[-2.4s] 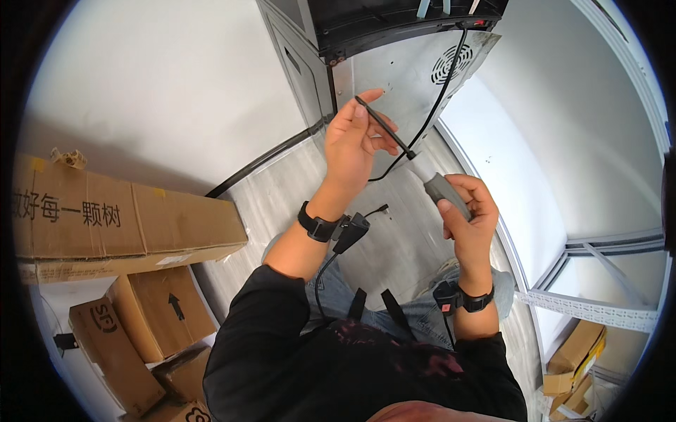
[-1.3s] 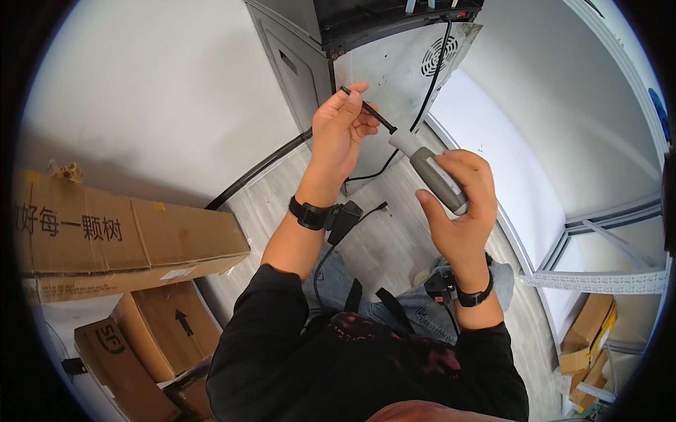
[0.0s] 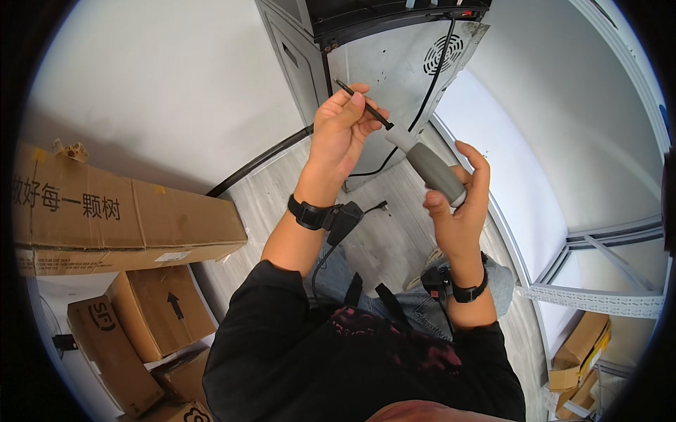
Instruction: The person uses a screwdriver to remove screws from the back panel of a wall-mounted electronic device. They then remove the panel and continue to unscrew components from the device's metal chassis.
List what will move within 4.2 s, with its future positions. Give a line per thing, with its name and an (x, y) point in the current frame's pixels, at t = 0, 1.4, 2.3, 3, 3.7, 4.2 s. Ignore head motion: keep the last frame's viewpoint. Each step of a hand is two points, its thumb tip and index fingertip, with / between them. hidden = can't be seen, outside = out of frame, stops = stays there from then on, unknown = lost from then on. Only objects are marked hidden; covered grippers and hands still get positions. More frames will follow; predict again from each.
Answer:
gray-handled screwdriver: (402, 138) (406, 147) (510, 178) (517, 208) (513, 181) (420, 165)
small metal screw: (337, 80) (337, 80) (441, 128) (472, 160) hidden hidden
left hand: (356, 91)/(368, 89) (334, 84)/(365, 78) (449, 121)/(457, 123) (475, 164)/(475, 161) (457, 169)/(459, 164) (358, 141)/(380, 136)
right hand: (420, 188)/(450, 154) (420, 182)/(433, 170) (524, 202)/(534, 193) (522, 219)/(521, 218) (525, 193)/(524, 188) (449, 174)/(445, 163)

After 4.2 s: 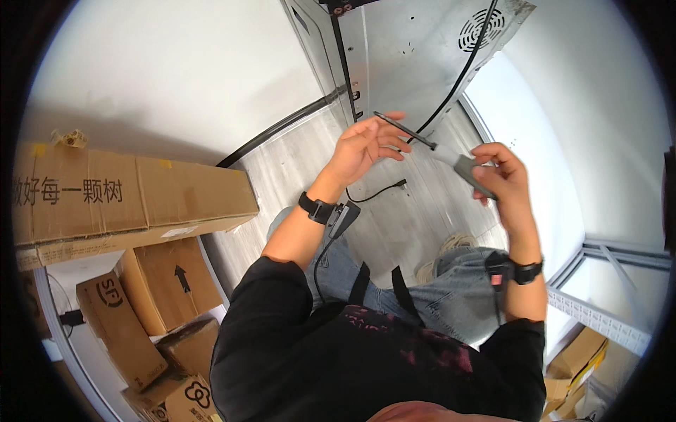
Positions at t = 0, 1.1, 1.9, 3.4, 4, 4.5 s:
gray-handled screwdriver: (447, 155) (401, 170) (405, 159) (404, 153) stops
left hand: (377, 121)/(403, 116) (360, 111)/(377, 104) (357, 91)/(377, 82) (367, 96)/(381, 89) (375, 99)/(386, 88) (378, 102)/(388, 93)
right hand: (478, 170)/(476, 157) (422, 198)/(418, 183) (430, 193)/(424, 176) (419, 205)/(421, 182) (418, 205)/(434, 177) (419, 203)/(445, 177)

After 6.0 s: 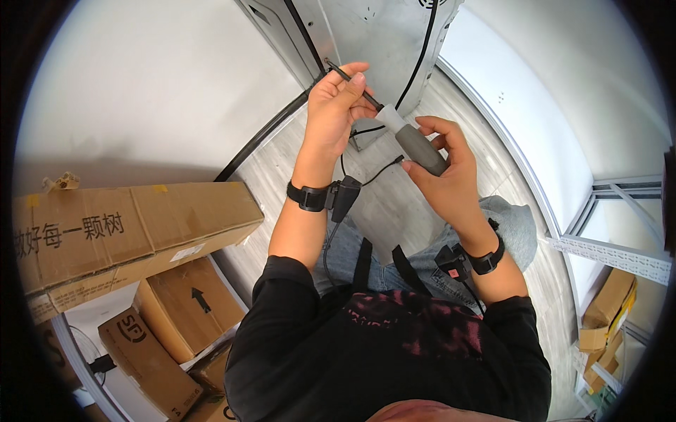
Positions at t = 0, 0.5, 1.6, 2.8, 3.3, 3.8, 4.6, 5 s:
gray-handled screwdriver: (391, 118) (390, 123) (538, 127) (517, 136) (415, 126) (392, 143) (391, 137) (389, 137)
small metal screw: (326, 60) (325, 59) (492, 88) hidden hidden hidden hidden hidden
left hand: (358, 76)/(366, 66) (344, 73)/(351, 58) (489, 83)/(493, 88) (468, 116)/(469, 110) (356, 107)/(377, 101) (341, 97)/(355, 89) stops
right hand: (408, 161)/(418, 121) (405, 164)/(410, 127) (555, 145)/(547, 129) (532, 148)/(525, 139) (443, 136)/(433, 124) (416, 157)/(405, 154) (421, 148)/(403, 159) (420, 147)/(404, 162)

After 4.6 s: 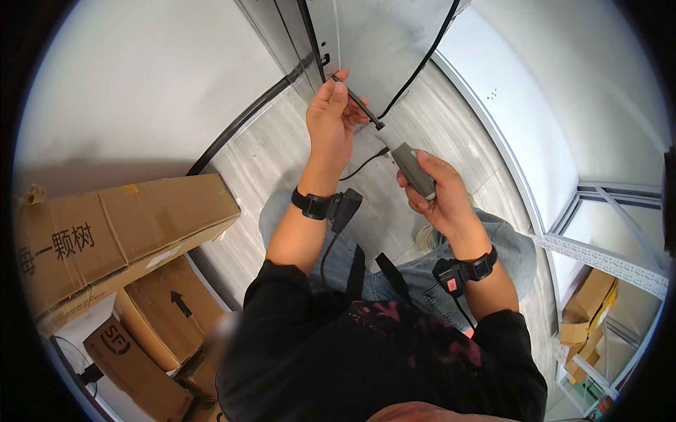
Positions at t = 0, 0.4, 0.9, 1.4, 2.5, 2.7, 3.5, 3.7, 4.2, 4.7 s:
left hand: (337, 82)/(349, 74) (336, 82)/(347, 74) (334, 82)/(348, 74) (337, 85)/(350, 83) (348, 85)/(356, 77) (349, 88)/(355, 78) (346, 86)/(354, 79) (347, 90)/(354, 80) (347, 85)/(351, 76) (326, 81)/(347, 74)
right hand: (424, 151)/(402, 160) (422, 149)/(403, 164) (424, 149)/(402, 164) (400, 162)/(407, 144) (394, 168)/(402, 131) (392, 170)/(402, 134) (393, 168)/(397, 141) (392, 166)/(399, 140) (390, 174)/(394, 145) (396, 174)/(400, 147)

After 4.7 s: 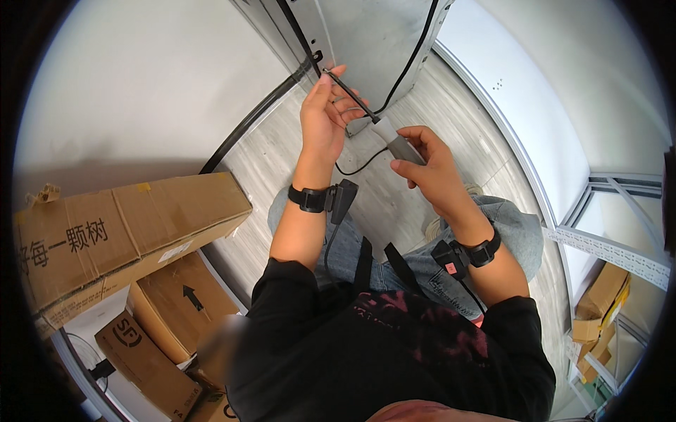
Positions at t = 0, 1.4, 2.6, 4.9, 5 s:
gray-handled screwdriver: (386, 130) (525, 143) (491, 110) (375, 133) (375, 134)
small metal screw: (325, 71) (479, 94) hidden hidden hidden
left hand: (322, 76)/(344, 69) (488, 92)/(485, 92) (431, 105)/(433, 111) (329, 98)/(338, 91) (329, 97)/(338, 91)
right hand: (394, 164)/(398, 137) (534, 154)/(527, 148) (514, 122)/(499, 105) (403, 144)/(390, 144) (402, 144)/(390, 143)

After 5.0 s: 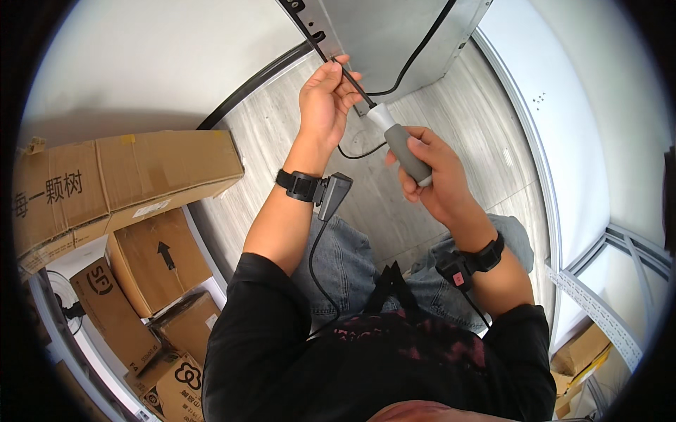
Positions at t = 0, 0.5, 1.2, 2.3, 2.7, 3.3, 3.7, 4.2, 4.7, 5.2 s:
gray-handled screwdriver: (381, 118) (379, 118) (377, 120) (379, 120) (375, 123) (377, 124) (380, 125) (449, 149) (532, 136) (574, 170)
small metal screw: (333, 58) (331, 58) (333, 58) (332, 56) (331, 56) (331, 57) (332, 58) (380, 80) (485, 63) (516, 81)
left hand: (334, 64)/(348, 59) (342, 68)/(350, 57) (350, 68)/(352, 58) (350, 68)/(352, 57) (349, 70)/(350, 57) (338, 65)/(350, 59) (331, 62)/(349, 61) (382, 74)/(393, 75) (509, 62)/(513, 68) (522, 82)/(522, 82)
right hand: (411, 139)/(398, 133) (404, 149)/(395, 130) (390, 155)/(392, 136) (386, 158)/(391, 132) (391, 153)/(387, 134) (386, 159)/(387, 133) (385, 162)/(391, 137) (457, 185)/(457, 158) (541, 166)/(539, 148) (570, 188)/(569, 180)

